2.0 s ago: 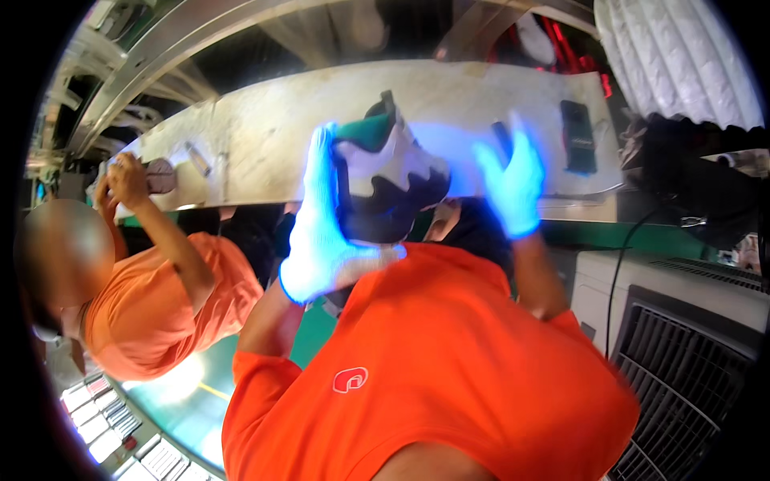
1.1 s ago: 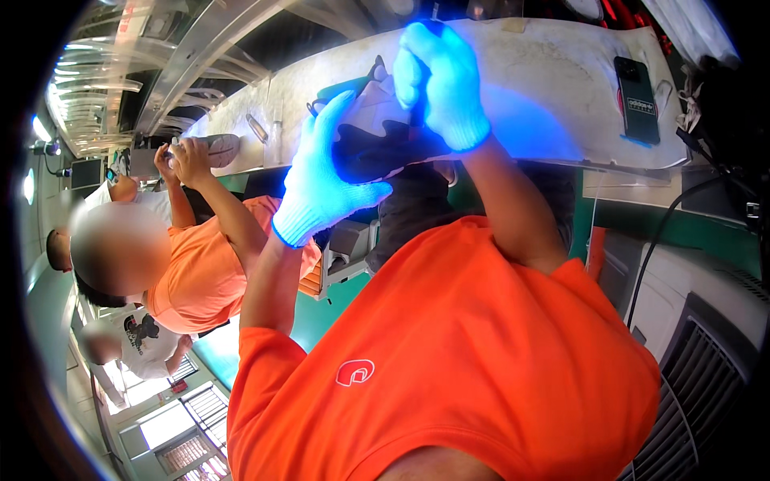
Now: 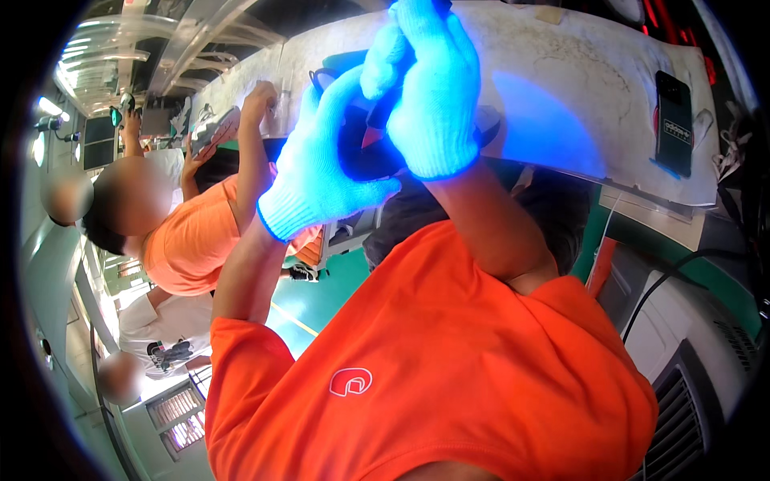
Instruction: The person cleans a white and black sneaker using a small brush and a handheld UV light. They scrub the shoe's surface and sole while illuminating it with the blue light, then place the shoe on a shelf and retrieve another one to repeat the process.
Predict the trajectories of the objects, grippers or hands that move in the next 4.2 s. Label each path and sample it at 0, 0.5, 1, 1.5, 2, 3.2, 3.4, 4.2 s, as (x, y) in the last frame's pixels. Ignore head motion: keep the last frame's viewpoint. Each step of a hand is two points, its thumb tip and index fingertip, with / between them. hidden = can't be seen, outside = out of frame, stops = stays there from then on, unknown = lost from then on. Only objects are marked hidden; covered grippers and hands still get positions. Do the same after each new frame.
white and black sneaker on a green last: (375, 118) (392, 110) (377, 113) (368, 111) (368, 111) (418, 77) (421, 93) (433, 91)
black-handled scraping knife: (387, 106) (427, 100) (421, 108) (409, 97) (385, 92) (488, 40) (478, 28) (490, 67)
left hand: (393, 181)/(369, 75) (397, 173)/(382, 71) (379, 183)/(346, 92) (365, 158)/(346, 95) (360, 144)/(347, 103) (367, 112)/(351, 75) (361, 125)/(354, 100) (426, 133)/(415, 41)
right hand: outside/(389, 47) (469, 1)/(452, 23) (463, 21)/(424, 35) (460, 25)/(441, 41) (398, 38)/(396, 60) (467, 54)/(482, 56) (452, 47)/(466, 46) outside/(500, 15)

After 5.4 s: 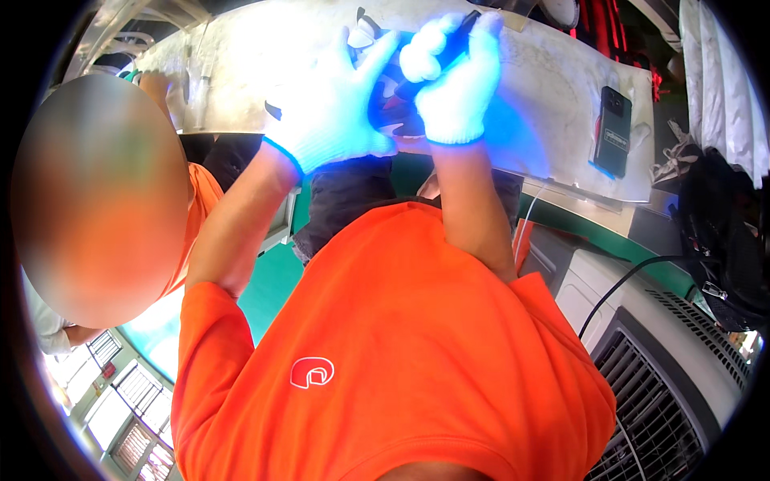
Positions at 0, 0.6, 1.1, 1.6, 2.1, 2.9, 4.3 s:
white and black sneaker on a green last: (380, 87) (383, 94) (379, 96) (375, 97) (360, 92) (377, 93) (361, 148)
black-handled scraping knife: (445, 54) (506, 88) (521, 88) stops
left hand: (381, 128)/(394, 31) (384, 135)/(391, 64) (380, 147)/(396, 80) (373, 149)/(364, 64) (312, 145)/(295, 73) (352, 134)/(340, 78) (353, 171)/(347, 116)
right hand: (496, 20)/(452, 29) (529, 28)/(498, 39) (401, 145)/(410, 77) (386, 128)/(404, 77) (394, 117)/(412, 80) (385, 125)/(406, 89) (398, 175)/(404, 112)

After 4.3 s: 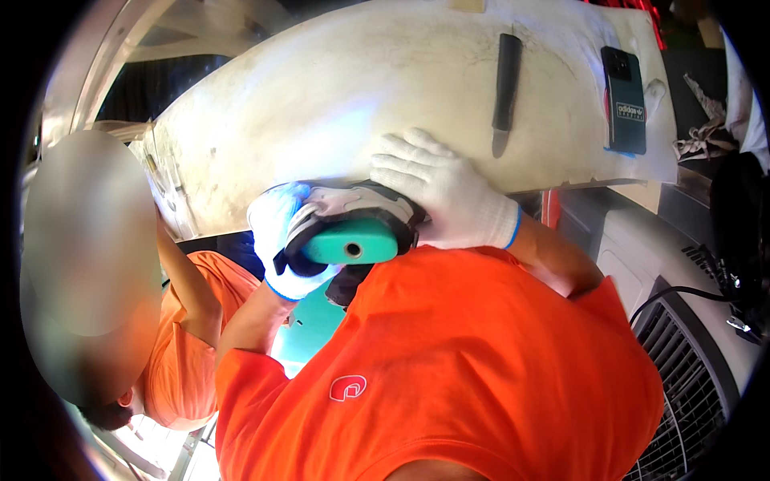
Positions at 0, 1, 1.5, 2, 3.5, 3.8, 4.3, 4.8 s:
white and black sneaker on a green last: (351, 224) (337, 217) (344, 167) (352, 119) (341, 153) (357, 155) hidden hidden
black-handled scraping knife: (505, 91) (505, 91) (505, 91) (477, 60) hidden (521, 119) stops
left hand: (353, 246)/(324, 196) (286, 244)/(230, 188) (261, 172)/(255, 153) (357, 164)/(313, 106) (350, 186)/(301, 151) (333, 205)/(257, 161) (296, 155)/(268, 142) (287, 145)/(275, 141)
right hand: (399, 233)/(379, 170) (389, 214)/(384, 151) (390, 176)/(388, 110) (466, 72)/(502, 31) (470, 98)/(475, 47) (417, 150)/(404, 101) unknown

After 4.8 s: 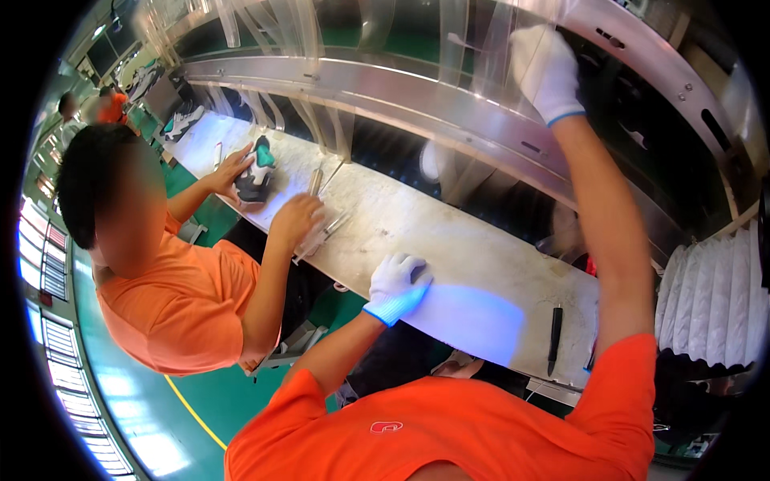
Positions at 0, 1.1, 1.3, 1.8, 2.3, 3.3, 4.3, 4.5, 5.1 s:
white sneaker upper on a green last: hidden hidden hidden (424, 214) (442, 299) (433, 306) (505, 345) (509, 346) (496, 363)
black shoe sole with pink tread: hidden hidden hidden hidden (549, 257) (497, 328) (500, 393) (498, 395) (478, 403)
left hand: (427, 276)/(420, 266) (444, 173)/(424, 141) (455, 170)/(434, 149) (425, 236)/(434, 231) (429, 349)/(435, 351) (407, 344)/(423, 333) (495, 372)/(499, 357) (485, 372)/(495, 374) (475, 409)/(461, 399)
right hand: (521, 40)/(522, 28) (545, 90)/(550, 74) (552, 96)/(558, 81) (547, 90)/(551, 77) (527, 318)/(539, 296) (483, 372)/(505, 357) (514, 392)/(527, 375) (514, 392)/(524, 378) (477, 405)/(492, 406)

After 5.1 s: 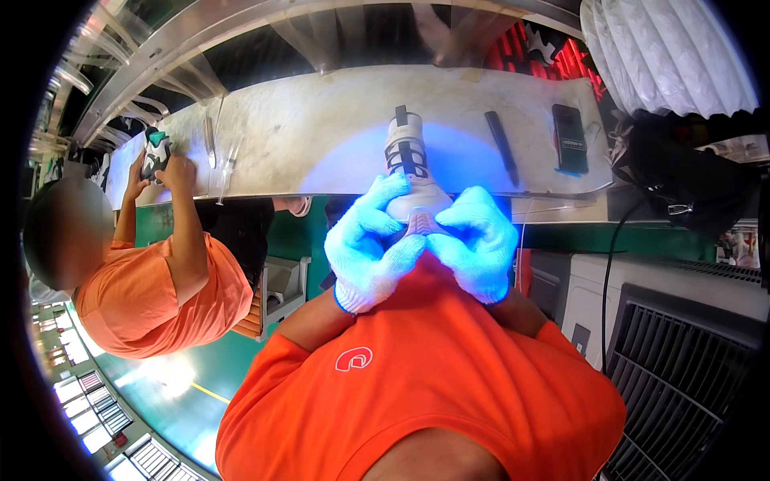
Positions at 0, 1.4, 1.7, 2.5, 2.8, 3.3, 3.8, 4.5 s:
white sneaker upper on a green last: (411, 171) (410, 163) (417, 160) (403, 154) (392, 156) (395, 158) (387, 154) (377, 146)
black shoe sole with pink tread: (420, 228) (399, 220) (409, 222) (392, 208) (387, 207) (389, 207) (380, 203) (360, 183)
left hand: (422, 237)/(399, 232) (395, 235)/(403, 187) (386, 205)/(397, 189) (375, 229)/(374, 179) (383, 214)/(365, 178) (380, 203)/(364, 169) (371, 198)/(358, 163) (372, 202)/(352, 157)
right hand: (422, 232)/(436, 224) (402, 222)/(427, 171) (391, 228)/(415, 174) (374, 217)/(404, 163) (357, 216)/(390, 162) (375, 229)/(401, 186) (369, 215)/(392, 174) (355, 200)/(378, 151)

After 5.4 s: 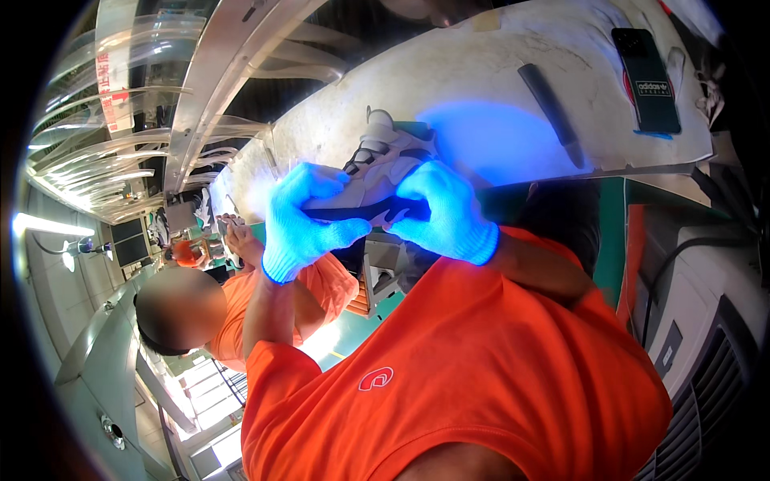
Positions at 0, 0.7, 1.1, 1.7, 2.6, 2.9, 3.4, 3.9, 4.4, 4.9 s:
white sneaker upper on a green last: (378, 168) (377, 163) (385, 163) (379, 162) (381, 159) (379, 157) (417, 149) (440, 147) (383, 210) (377, 223)
black shoe sole with pink tread: (378, 212) (380, 200) (392, 201) (388, 200) (387, 200) (386, 199) (414, 195) (472, 183) (389, 262) (379, 288)
left hand: (367, 229)/(336, 192) (380, 210)/(340, 182) (384, 214)/(342, 185) (368, 216)/(338, 188) (386, 197)/(361, 167) (391, 186)/(358, 154) (364, 209)/(390, 170) (465, 225)/(449, 202) (423, 276)/(392, 253) (391, 301)/(372, 289)
right hand: (393, 221)/(403, 185) (393, 217)/(404, 173) (408, 215)/(426, 188) (402, 210)/(416, 163) (393, 212)/(393, 170) (390, 205)/(394, 163) (453, 215)/(467, 153) (475, 222)/(504, 151) (367, 281)/(360, 217) (361, 307)/(356, 239)

